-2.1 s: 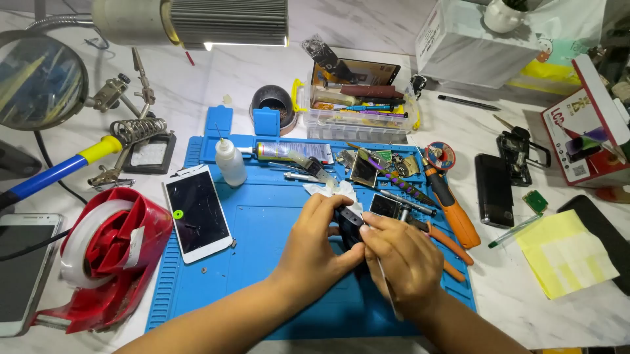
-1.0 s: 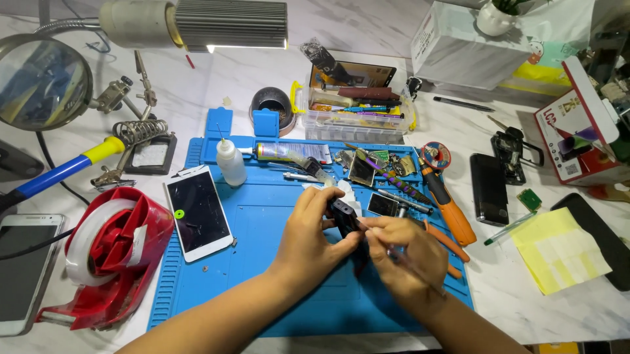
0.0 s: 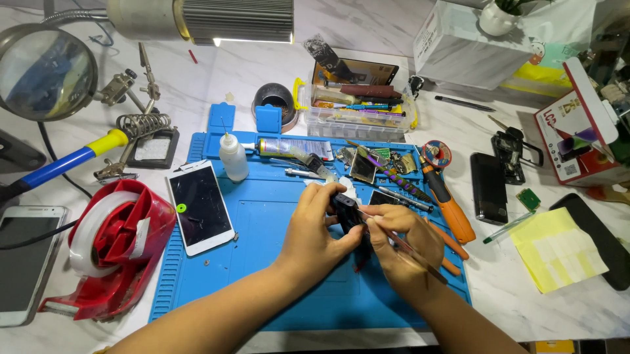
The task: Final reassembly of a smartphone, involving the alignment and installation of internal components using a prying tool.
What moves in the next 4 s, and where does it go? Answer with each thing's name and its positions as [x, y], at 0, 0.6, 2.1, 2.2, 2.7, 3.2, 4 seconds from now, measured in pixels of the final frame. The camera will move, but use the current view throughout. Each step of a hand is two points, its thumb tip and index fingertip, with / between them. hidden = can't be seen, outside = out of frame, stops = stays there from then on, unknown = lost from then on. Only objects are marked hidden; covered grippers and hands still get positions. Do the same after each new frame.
flat metal prying tool with red label: [405, 248] [392, 256] [409, 258] [412, 257] [416, 256] [410, 269] [376, 275]
right hand: [369, 225]/[375, 225] [366, 225]/[370, 231] [370, 236]/[385, 238] [370, 235]/[387, 238] [377, 235]/[392, 235] [375, 241]/[387, 247] [359, 243]/[362, 244]

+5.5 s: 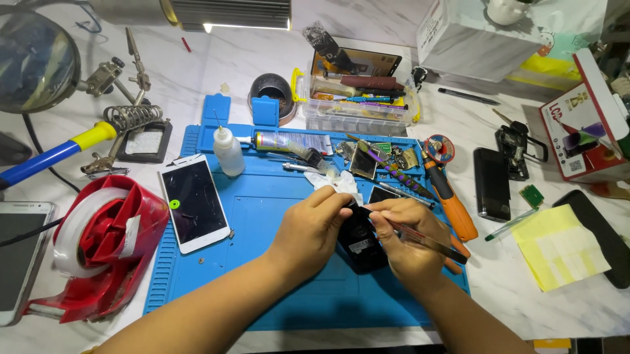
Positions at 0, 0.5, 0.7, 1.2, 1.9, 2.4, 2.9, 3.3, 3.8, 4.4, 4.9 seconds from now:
small black phone housing: [359, 237] [359, 241] [360, 244] [351, 243] [349, 235] [347, 248] [346, 244] [346, 243] [343, 216] stops
flat metal prying tool with red label: [413, 234] [412, 240] [409, 213] [405, 208] [380, 248] [385, 241] [395, 225] [401, 219] [371, 229] [369, 230] [367, 233]
left hand: [350, 207]/[353, 202] [354, 211]/[353, 205] [352, 210]/[352, 205] [350, 208]/[356, 201] [363, 228]/[353, 203] [356, 226]/[350, 203] [353, 234]/[351, 202] [354, 234]/[353, 197] [345, 208]/[329, 171] [346, 221]/[348, 180] [340, 228]/[348, 179]
right hand: [369, 213]/[383, 219] [366, 213]/[379, 221] [373, 203]/[386, 209] [371, 201]/[385, 205] [352, 216]/[363, 229] [351, 211]/[363, 222] [356, 208]/[368, 215] [361, 206]/[370, 215] [340, 230]/[353, 209] [351, 236]/[357, 229] [346, 242]/[362, 234]

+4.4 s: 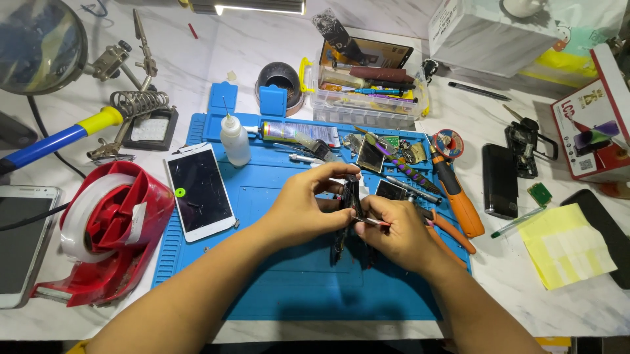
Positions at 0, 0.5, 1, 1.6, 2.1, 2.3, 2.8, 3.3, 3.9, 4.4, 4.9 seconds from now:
flat metal prying tool with red label: [376, 222] [374, 226] [376, 223] [384, 218] [381, 223] [381, 213] [442, 194] [430, 223] [416, 248] [388, 270] [414, 242]
left hand: [353, 213]/[357, 171] [348, 219]/[357, 171] [358, 217]/[357, 159] [364, 211]/[358, 176] [366, 219]/[356, 171] [364, 218]/[355, 178] [362, 217]/[346, 177] [370, 225]/[354, 184] [368, 225]/[345, 209] [354, 218]/[344, 208] [359, 221]/[344, 212]
right hand: [357, 228]/[363, 222] [353, 234]/[369, 227] [359, 226]/[367, 219] [355, 234]/[364, 218] [357, 220]/[366, 216] [369, 218]/[364, 210] [448, 180]/[409, 185] [388, 215]/[398, 209] [380, 224]/[386, 224] [371, 236]/[369, 231] [378, 227]/[388, 230]

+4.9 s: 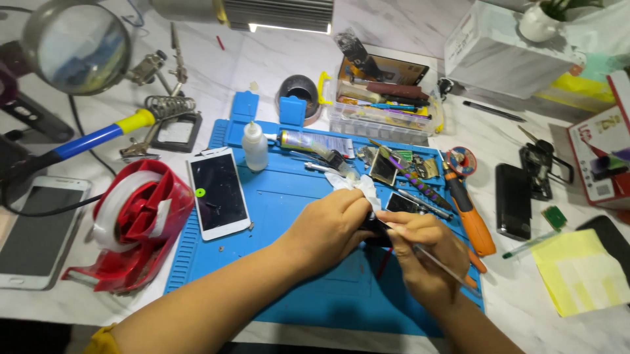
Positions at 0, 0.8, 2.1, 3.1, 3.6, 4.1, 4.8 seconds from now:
small black phone housing: [372, 226] [372, 217] [355, 206] [378, 209] [358, 220] [361, 223] [370, 230]
flat metal prying tool with red label: [426, 254] [431, 248] [426, 242] [409, 224] [391, 242] [391, 243] [405, 225]
left hand: [372, 231]/[357, 221] [382, 230]/[369, 186] [368, 207]/[352, 167] [370, 233]/[375, 196] [362, 233]/[349, 216] [365, 237]/[356, 213] [371, 251]/[381, 195]
right hand: [392, 237]/[401, 240] [394, 219]/[401, 227] [412, 214]/[401, 208] [383, 231]/[401, 206] [378, 241]/[381, 193] [370, 246]/[376, 194] [384, 230]/[385, 201]

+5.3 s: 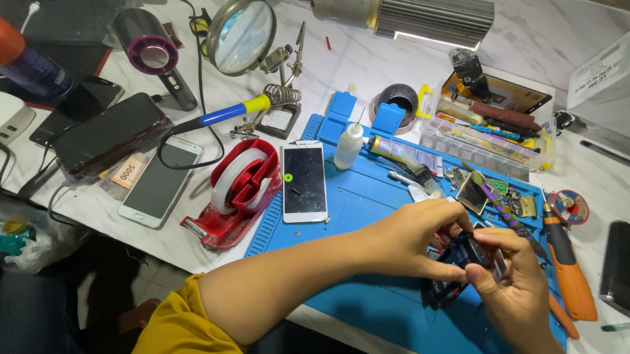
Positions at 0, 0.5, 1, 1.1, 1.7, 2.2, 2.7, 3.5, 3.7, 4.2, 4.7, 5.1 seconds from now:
small black phone housing: [459, 262] [463, 264] [459, 257] [456, 254] [455, 255] [457, 255] [451, 244] [460, 235] [464, 235] [487, 252] [485, 256] [477, 258]
flat metal prying tool with red label: [500, 264] [509, 269] [507, 267] [499, 270] [494, 278] [499, 281] [521, 271] [566, 278] [579, 291] [566, 299] [564, 300] [552, 294]
left hand: [463, 277]/[468, 238] [462, 282]/[479, 242] [460, 273]/[473, 239] [463, 270]/[471, 233] [455, 270]/[466, 238] [455, 269]/[473, 240] [459, 255]/[461, 219] [468, 256]/[478, 212] [474, 257]/[478, 218] [479, 265]/[499, 240] [478, 257]/[505, 243] [474, 263]/[496, 239]
right hand: [473, 266]/[482, 239] [474, 274]/[482, 240] [477, 271]/[483, 237] [478, 267]/[482, 237] [458, 275]/[475, 238] [461, 274]/[478, 243] [475, 266]/[486, 235] [534, 261]/[525, 247] [532, 269]/[522, 262] [505, 276]/[523, 274] [506, 278]/[524, 278] [495, 266]/[506, 268]

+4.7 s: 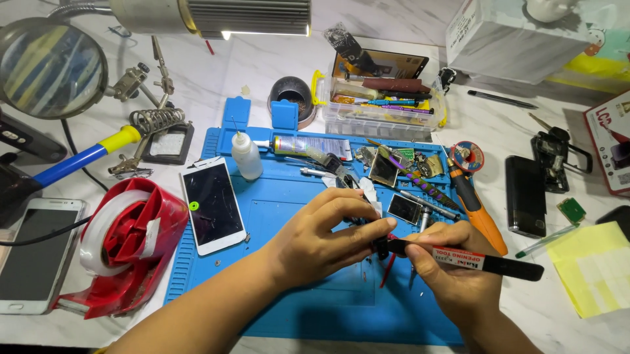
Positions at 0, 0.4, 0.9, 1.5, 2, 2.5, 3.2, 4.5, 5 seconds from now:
small black phone housing: [378, 242] [376, 244] [371, 241] [357, 232] [373, 237] [366, 234] [348, 236] [351, 244] [351, 244]
flat metal prying tool with red label: [461, 258] [453, 253] [434, 274] [441, 243] [437, 217] [435, 226] [412, 275] [425, 261] [426, 263]
left hand: [373, 244]/[391, 224] [374, 249]/[388, 220] [368, 237]/[382, 214] [375, 227]/[383, 216] [372, 227]/[381, 216] [377, 238]/[379, 212] [339, 239]/[340, 231] [346, 242]/[351, 236] [344, 242]/[345, 239]
right hand: [412, 251]/[426, 246] [403, 241]/[413, 239] [390, 237]/[401, 242] [396, 226]/[400, 229] [393, 212]/[399, 218] [387, 220]/[392, 222] [373, 258]/[375, 253] [383, 256]/[384, 253] [384, 261]/[381, 262]

